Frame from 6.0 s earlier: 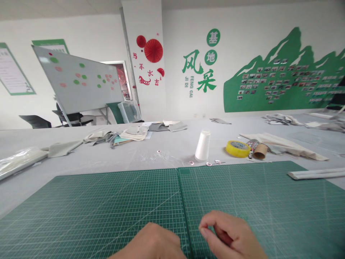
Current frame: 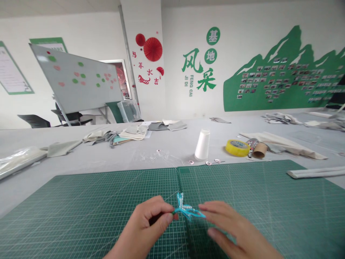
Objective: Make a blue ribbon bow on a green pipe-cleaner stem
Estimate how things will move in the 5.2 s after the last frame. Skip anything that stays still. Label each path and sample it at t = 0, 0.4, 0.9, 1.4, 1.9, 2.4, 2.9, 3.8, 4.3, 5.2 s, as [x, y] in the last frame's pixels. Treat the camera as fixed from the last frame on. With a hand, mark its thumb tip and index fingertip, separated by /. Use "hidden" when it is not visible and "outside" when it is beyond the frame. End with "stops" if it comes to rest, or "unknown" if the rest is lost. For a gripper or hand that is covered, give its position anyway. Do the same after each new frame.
blue ribbon bow on green stem: [184, 209] [185, 211] [184, 210] [193, 234] [189, 217] [184, 211] [189, 232] [181, 206] [184, 211] [189, 218]
left hand: [174, 212]/[177, 225] [175, 215]/[177, 231] [175, 216]/[179, 228] [176, 238]/[184, 250] [174, 221]/[180, 226] [174, 215]/[177, 225] [173, 236]/[183, 247] [173, 213]/[175, 220] [173, 218]/[176, 225] [176, 223]/[181, 230]
right hand: [209, 233]/[196, 221] [238, 212]/[234, 212] [179, 231]/[176, 227] [196, 222]/[191, 227] [191, 233]/[199, 240] [184, 246]/[176, 209] [197, 226]/[192, 231] [195, 235]/[187, 214] unknown

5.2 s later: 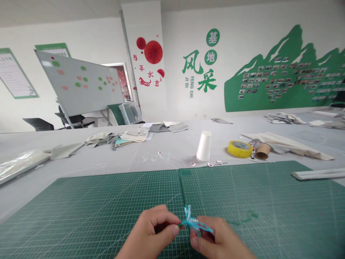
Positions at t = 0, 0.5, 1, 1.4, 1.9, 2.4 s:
blue ribbon bow on green stem: [191, 222] [188, 217] [202, 253] [186, 213] [187, 213] [204, 252]
thin green thread: [244, 221] [243, 221] [249, 217] [245, 220] [243, 221] [250, 216]
left hand: [178, 227]/[183, 234] [178, 223]/[180, 230] outside/[190, 258] [178, 221]/[181, 229] [179, 222]/[182, 229] outside/[191, 256]
right hand: [192, 238]/[199, 250] [184, 251]/[177, 228] [197, 231]/[198, 242] [194, 248]/[199, 254] [181, 249]/[178, 234] [197, 222]/[197, 233]

